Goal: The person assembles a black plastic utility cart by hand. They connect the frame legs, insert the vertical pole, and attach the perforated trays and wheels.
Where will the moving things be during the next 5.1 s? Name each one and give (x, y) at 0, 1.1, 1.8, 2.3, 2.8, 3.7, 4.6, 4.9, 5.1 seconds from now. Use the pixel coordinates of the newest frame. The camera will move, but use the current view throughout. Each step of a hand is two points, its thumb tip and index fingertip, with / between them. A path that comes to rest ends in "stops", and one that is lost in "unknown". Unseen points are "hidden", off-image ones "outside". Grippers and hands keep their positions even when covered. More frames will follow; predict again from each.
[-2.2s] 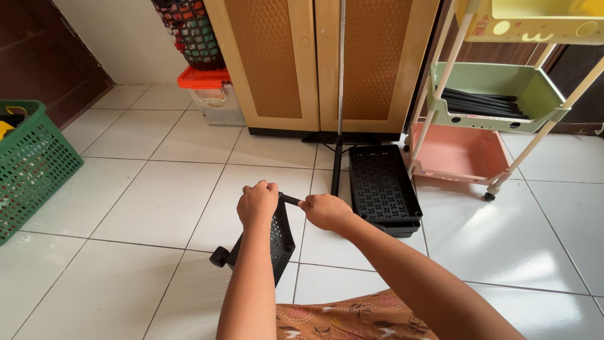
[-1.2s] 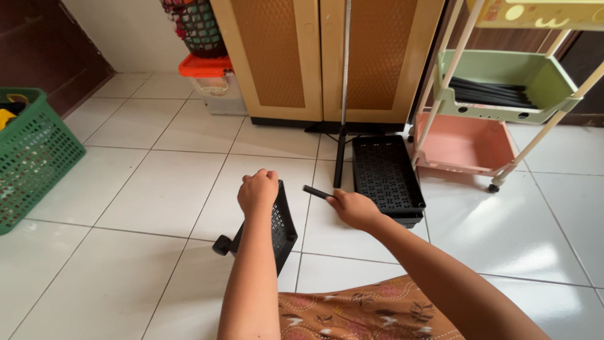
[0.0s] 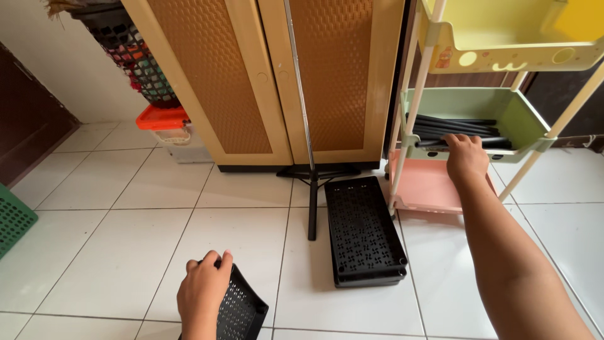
black perforated wheeled base tray: (229, 310) (247, 261) (253, 261) stops
stack of black perforated trays: (363, 229) (363, 229) (363, 229) (363, 229) (359, 241) (360, 238) (359, 254) (399, 264) (477, 282)
black caster wheel: hidden (277, 319) hidden hidden (288, 301) stops
left hand: (228, 253)/(220, 263) (198, 287)/(206, 294) (220, 307)/(225, 307) (286, 276)/(280, 268) (337, 275)/(329, 271) (334, 277)/(330, 265) (326, 289)/(319, 283) (357, 306)/(351, 297) (420, 313)/(411, 304)
right hand: (456, 151)/(446, 139) (282, 319)/(282, 277) (293, 299)/(286, 272) (371, 254)/(378, 234) (388, 281)/(401, 264) (394, 282)/(397, 277) (398, 302)/(403, 296) (444, 325)/(451, 318) outside

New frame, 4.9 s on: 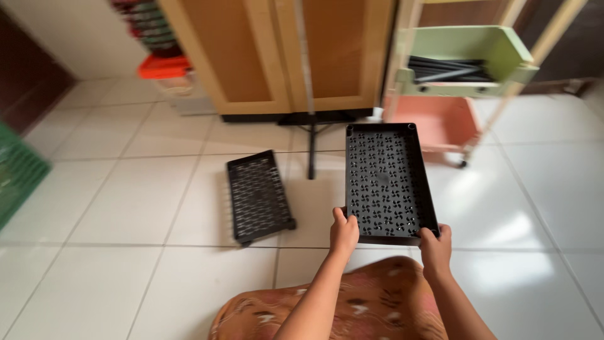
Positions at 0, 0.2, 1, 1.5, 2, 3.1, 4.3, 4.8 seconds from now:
black perforated wheeled base tray: (258, 195) (258, 195) (258, 195) (258, 195) (258, 195) (258, 195) (282, 202) (324, 202)
stack of black perforated trays: (387, 181) (449, 193) (518, 233) (512, 226) (514, 223) stops
left hand: (351, 218)/(346, 213) (403, 223)/(397, 218) (463, 245)/(457, 238) (463, 244)/(455, 235) (476, 241)/(459, 225) (296, 229)/(286, 213) (304, 241)/(305, 230) (360, 234)/(364, 223)
right hand: (423, 231)/(429, 227) (478, 251)/(486, 249) (544, 285)/(548, 289) (550, 277)/(553, 277) (550, 267)/(576, 260) (307, 231)/(302, 204) (332, 239)/(329, 211) (371, 228)/(371, 202)

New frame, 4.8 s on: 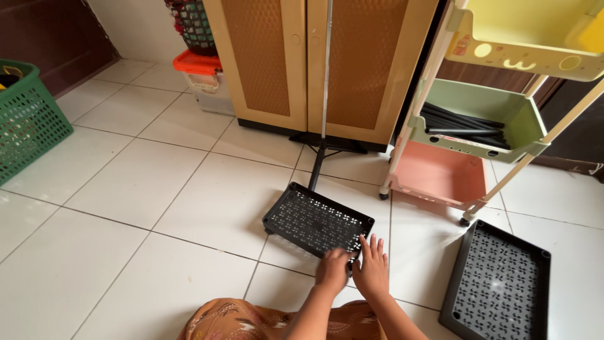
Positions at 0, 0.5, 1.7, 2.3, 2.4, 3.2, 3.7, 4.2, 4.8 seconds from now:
black perforated wheeled base tray: (317, 224) (321, 220) (325, 227) (329, 221) (328, 222) (332, 225) (336, 225) (341, 228) (347, 231)
black caster wheel: hidden (353, 265) (347, 294) (357, 270) (358, 266) (364, 267) hidden hidden hidden
left hand: (344, 264)/(351, 254) (324, 260)/(330, 242) (333, 252)/(334, 232) (303, 253)/(305, 230) (297, 256)/(298, 233) (295, 259)/(307, 234) (307, 267)/(319, 254) (295, 259)/(297, 234) (299, 251)/(302, 239)
right hand: (357, 260)/(363, 235) (366, 261)/(370, 234) (365, 278)/(371, 242) (368, 272)/(374, 245) (364, 273)/(366, 251) (374, 287)/(376, 256) (365, 289)/(359, 255) (367, 285)/(368, 257) (366, 282)/(369, 255)

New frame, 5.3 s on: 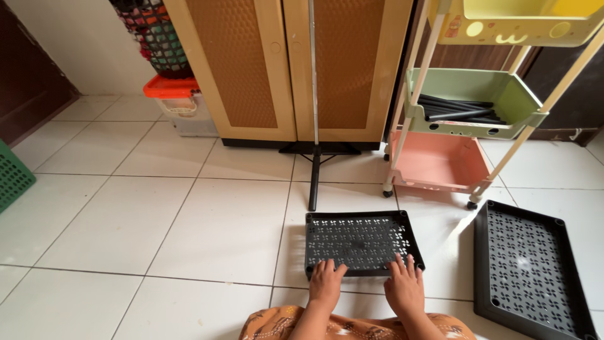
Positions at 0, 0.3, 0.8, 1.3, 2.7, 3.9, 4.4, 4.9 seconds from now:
black perforated wheeled base tray: (361, 243) (366, 239) (374, 233) (378, 235) (372, 232) (375, 246) (379, 260) (377, 262)
black caster wheel: hidden hidden hidden (393, 239) (389, 235) (355, 232) hidden hidden
black caster wheel: hidden hidden (407, 188) (408, 186) (399, 182) (433, 217) (434, 251) (426, 259)
left hand: (334, 275)/(343, 269) (338, 270)/(341, 263) (350, 244)/(357, 246) (368, 226)/(366, 223) (362, 222)/(361, 229) (347, 201)/(348, 208) (360, 218)/(338, 205) (347, 218)/(336, 210)
right hand: (389, 282)/(390, 263) (407, 256)/(441, 242) (360, 248)/(363, 229) (382, 248)/(394, 225) (374, 245)/(384, 232) (369, 229)/(368, 203) (367, 225)/(372, 205) (361, 226)/(370, 204)

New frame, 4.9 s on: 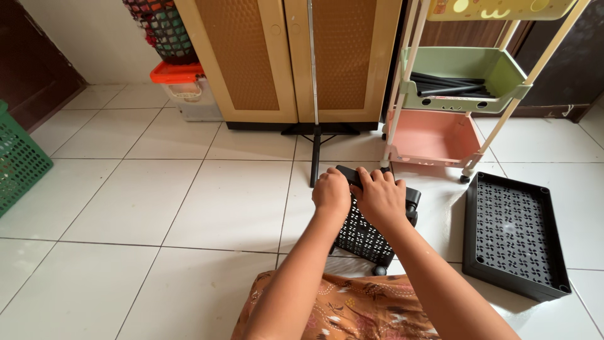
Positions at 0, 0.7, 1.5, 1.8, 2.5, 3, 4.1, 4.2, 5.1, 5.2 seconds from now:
black perforated wheeled base tray: (368, 221) (363, 221) (376, 212) (372, 215) (374, 221) (370, 220) (390, 197) (391, 197) (336, 202) (336, 202)
black caster wheel: hidden hidden (339, 189) (337, 192) (367, 173) (388, 165) (508, 252) stops
black caster wheel: (412, 216) (410, 215) hidden hidden hidden hidden (430, 200) (430, 198) (372, 176) (371, 175)
left hand: (341, 184)/(331, 178) (343, 184)/(334, 181) (345, 177)/(348, 177) (342, 182)/(344, 178) (367, 160)/(361, 163) (361, 189)/(372, 170) (403, 193)/(394, 171) (403, 193)/(394, 173) (355, 166)/(334, 169) (358, 165)/(342, 167)
right hand: (353, 188)/(361, 168) (349, 185)/(359, 167) (376, 168)/(389, 154) (372, 168)/(380, 151) (356, 185)/(366, 143) (379, 168)/(387, 143) (490, 259)/(514, 254) (486, 250)/(516, 244) (359, 179)/(374, 163) (359, 179)/(374, 164)

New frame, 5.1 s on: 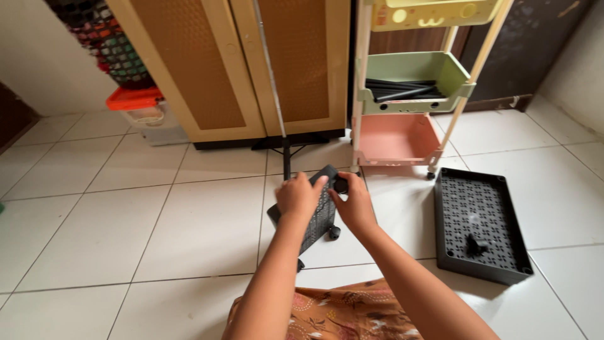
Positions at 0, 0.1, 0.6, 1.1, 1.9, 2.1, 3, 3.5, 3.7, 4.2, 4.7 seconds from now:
left hand: (324, 177)/(305, 182) (327, 176)/(312, 179) (331, 179)/(316, 172) (329, 178)/(320, 171) (329, 179)/(322, 173) (330, 180)/(322, 175) (337, 179)/(318, 181) (337, 180)/(319, 181) (336, 179)/(318, 182) (322, 168)/(307, 176) (319, 173)/(303, 178)
right hand: (329, 190)/(342, 173) (329, 190)/(342, 174) (332, 188)/(343, 174) (333, 189)/(347, 175) (340, 182)/(347, 181) (340, 183)/(350, 180) (336, 182)/(348, 185) (340, 190)/(350, 187) (338, 184)/(348, 186) (346, 189)/(354, 187) (346, 187)/(347, 188)

